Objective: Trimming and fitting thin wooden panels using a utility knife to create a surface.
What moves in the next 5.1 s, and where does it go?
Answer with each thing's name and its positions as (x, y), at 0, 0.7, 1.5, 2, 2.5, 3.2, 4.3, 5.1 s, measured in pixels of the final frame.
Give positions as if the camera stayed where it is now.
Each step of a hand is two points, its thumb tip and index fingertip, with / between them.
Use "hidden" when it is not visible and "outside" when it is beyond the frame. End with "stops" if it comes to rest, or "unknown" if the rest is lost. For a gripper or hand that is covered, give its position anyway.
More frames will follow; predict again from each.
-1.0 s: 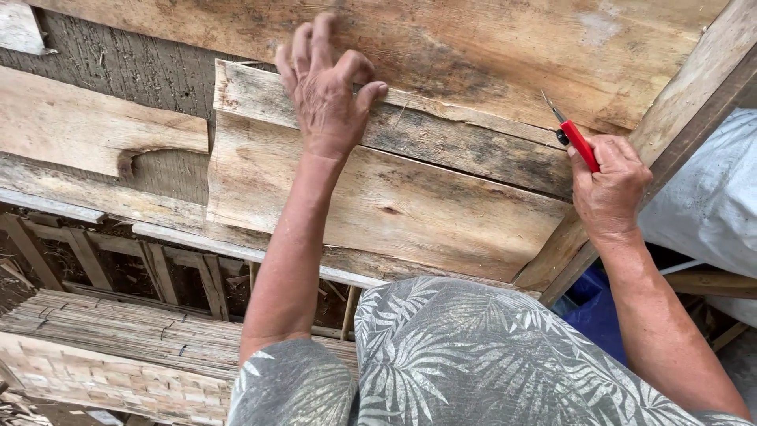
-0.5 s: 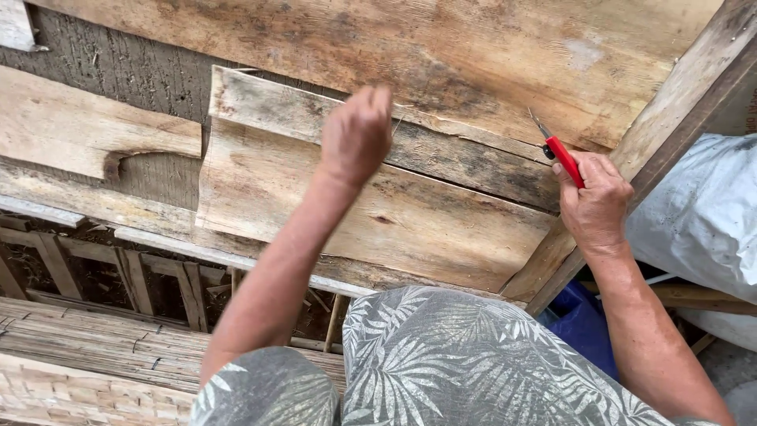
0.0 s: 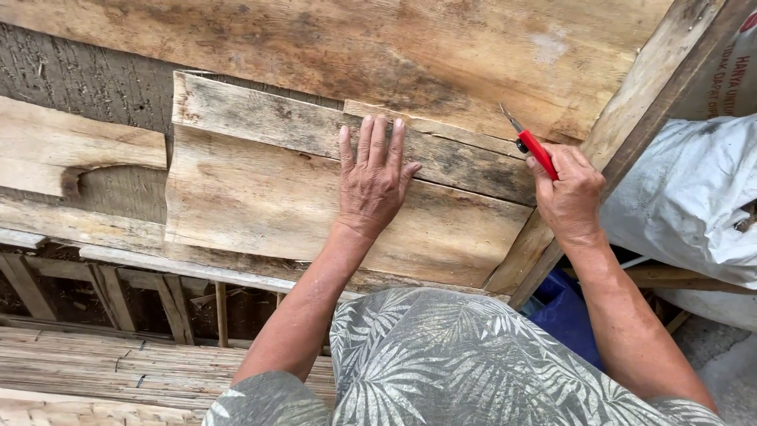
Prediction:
red utility knife: (532, 147) (390, 125) (378, 119) (377, 118) (399, 120) (358, 112) (376, 121) (428, 135)
left hand: (420, 163)/(400, 123) (420, 165)/(395, 131) (414, 161)/(394, 130) (415, 162)/(386, 131) (415, 163)/(387, 129) (390, 153)/(344, 116) (381, 147)/(341, 114) (382, 147)/(341, 111)
right hand: (528, 156)/(535, 148) (415, 141)/(392, 112) (408, 131)/(376, 112) (414, 132)/(376, 111) (434, 133)/(403, 113) (397, 125)/(363, 105) (408, 133)/(382, 111) (459, 146)/(431, 129)

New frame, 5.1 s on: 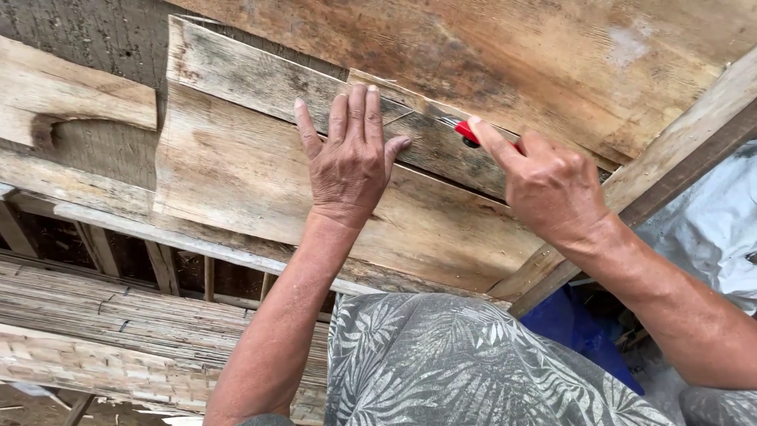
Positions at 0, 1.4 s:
red utility knife: (470, 133) (455, 124)
right hand: (505, 150)/(475, 126) (493, 146)/(453, 114)

